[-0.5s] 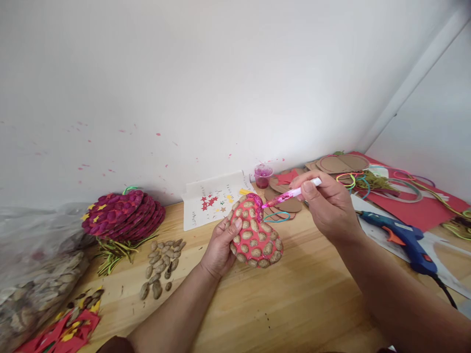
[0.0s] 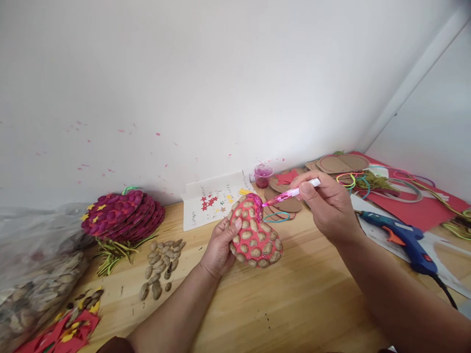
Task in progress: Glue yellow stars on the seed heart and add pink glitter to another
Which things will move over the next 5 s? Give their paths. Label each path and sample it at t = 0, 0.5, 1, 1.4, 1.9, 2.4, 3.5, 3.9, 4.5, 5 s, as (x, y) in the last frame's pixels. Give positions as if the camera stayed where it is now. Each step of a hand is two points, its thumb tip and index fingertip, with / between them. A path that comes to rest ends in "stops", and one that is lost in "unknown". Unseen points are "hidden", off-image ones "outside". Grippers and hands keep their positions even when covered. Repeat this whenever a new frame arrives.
white paintbrush with pink stains: (292, 193) (294, 194) (291, 195) (293, 194) (288, 200) stops
right hand: (301, 183)/(294, 190) (304, 182)/(295, 191) (300, 186)/(292, 193) (301, 186)/(293, 191) (294, 200)/(287, 200) (292, 201)/(286, 202) (292, 203)/(286, 203) (292, 203)/(286, 202) (296, 193)/(289, 197) (298, 192)/(290, 197)

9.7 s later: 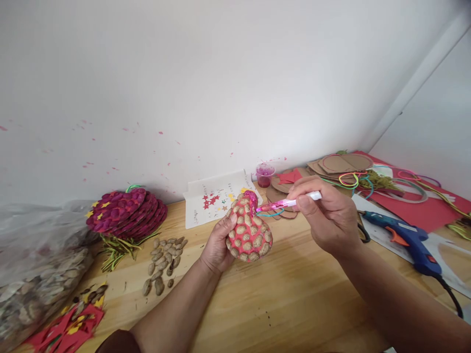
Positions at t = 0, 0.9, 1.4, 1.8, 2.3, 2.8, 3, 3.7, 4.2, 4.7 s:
right hand: (299, 196)/(292, 203) (299, 192)/(292, 200) (300, 191)/(292, 198) (298, 190)/(292, 197) (300, 187)/(293, 193) (297, 191)/(290, 198) stops

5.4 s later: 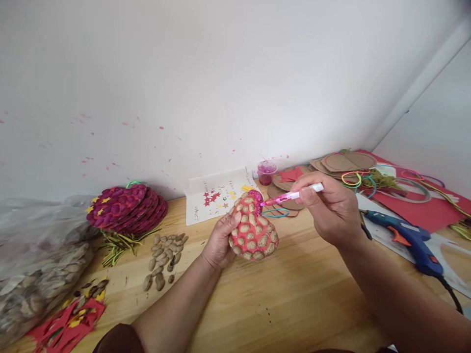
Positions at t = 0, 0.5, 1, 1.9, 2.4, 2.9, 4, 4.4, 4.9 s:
seed-covered red heart: (252, 227) (250, 226) (252, 226) (255, 230) (260, 233) (262, 231) (257, 231) stops
white paintbrush with pink stains: (294, 195) (291, 199) (295, 197) (294, 202) (292, 209) (290, 212) (297, 198) (297, 201) (297, 204)
left hand: (243, 215)/(248, 213) (244, 215)/(249, 211) (243, 215)/(249, 212) (247, 218)/(250, 213) (253, 219)/(253, 216) (255, 219)/(252, 217) (250, 220)/(250, 216) stops
right hand: (302, 188)/(295, 194) (301, 191)/(294, 197) (302, 190)/(296, 195) (304, 194)/(295, 201) (294, 204)/(292, 212) (291, 206)/(290, 213) (304, 189)/(297, 195) (302, 196)/(297, 201) (299, 201)/(295, 207)

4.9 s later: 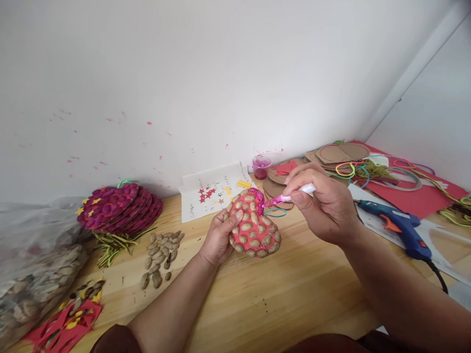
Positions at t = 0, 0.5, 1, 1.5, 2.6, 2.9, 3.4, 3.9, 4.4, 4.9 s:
seed-covered red heart: (252, 225) (252, 224) (251, 222) (249, 218) (248, 217) (248, 217) (248, 217) (247, 216) (247, 221) (246, 222)
white paintbrush with pink stains: (289, 196) (288, 197) (285, 199) (281, 196) (275, 202) (275, 199) (278, 199) (280, 196) (287, 191) (287, 191)
right hand: (291, 193)/(288, 199) (291, 193)/(286, 199) (290, 194)/(284, 198) (283, 198)/(278, 200) (279, 201)/(276, 204) (280, 200)/(276, 203) (281, 198)/(279, 201) (285, 195)/(279, 197) (295, 183)/(289, 188) (295, 184)/(288, 188)

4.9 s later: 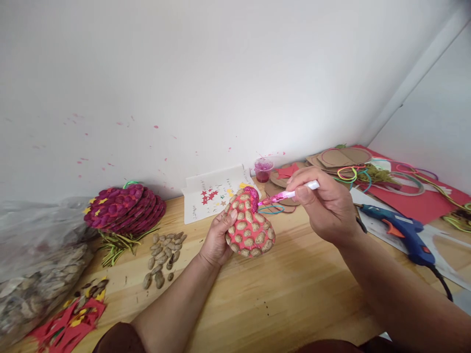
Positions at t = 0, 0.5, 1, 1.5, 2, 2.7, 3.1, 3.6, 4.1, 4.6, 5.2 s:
right hand: (297, 187)/(290, 191) (297, 187)/(289, 190) (300, 187)/(291, 192) (295, 193)/(289, 196) (293, 195)/(289, 198) (295, 189)/(288, 193) (299, 188)/(291, 192) (301, 187)/(293, 189) (293, 195)/(286, 199) (292, 196)/(286, 197) (295, 182)/(290, 180)

